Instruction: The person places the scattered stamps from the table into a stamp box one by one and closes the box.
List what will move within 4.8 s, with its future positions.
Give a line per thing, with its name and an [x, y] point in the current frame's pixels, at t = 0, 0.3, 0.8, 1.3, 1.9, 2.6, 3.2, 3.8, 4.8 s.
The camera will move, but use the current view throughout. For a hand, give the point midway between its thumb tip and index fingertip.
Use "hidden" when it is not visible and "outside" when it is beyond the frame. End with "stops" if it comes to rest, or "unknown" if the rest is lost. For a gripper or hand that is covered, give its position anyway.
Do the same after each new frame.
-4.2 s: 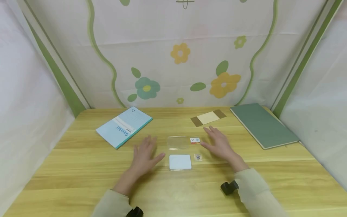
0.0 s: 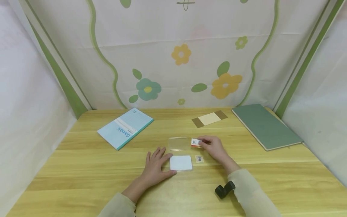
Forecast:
white stamp with red stripe: [196, 143] [185, 151] [178, 163] stops
right hand: [198, 142] [187, 151] [179, 160] [177, 162] [180, 160] [201, 155] [200, 159] stops

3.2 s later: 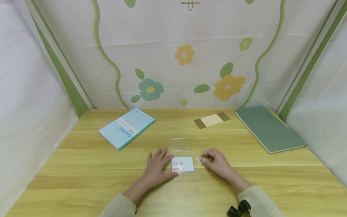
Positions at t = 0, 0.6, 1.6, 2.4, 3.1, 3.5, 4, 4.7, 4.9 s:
small beige picture stamp: [201, 161] [201, 161] [201, 161] [189, 163] stops
right hand: [202, 161] [202, 162] [201, 160] [189, 162] [189, 163] [189, 163] [192, 157] [189, 143] [189, 144]

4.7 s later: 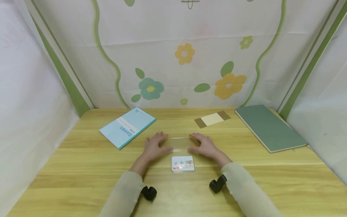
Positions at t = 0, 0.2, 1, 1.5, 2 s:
clear plastic box lid: [181, 145] [181, 145] [181, 144] [182, 150] [183, 163]
left hand: [170, 142] [172, 144] [172, 146] [172, 152] [173, 166]
right hand: [189, 143] [189, 143] [189, 144] [190, 151] [191, 164]

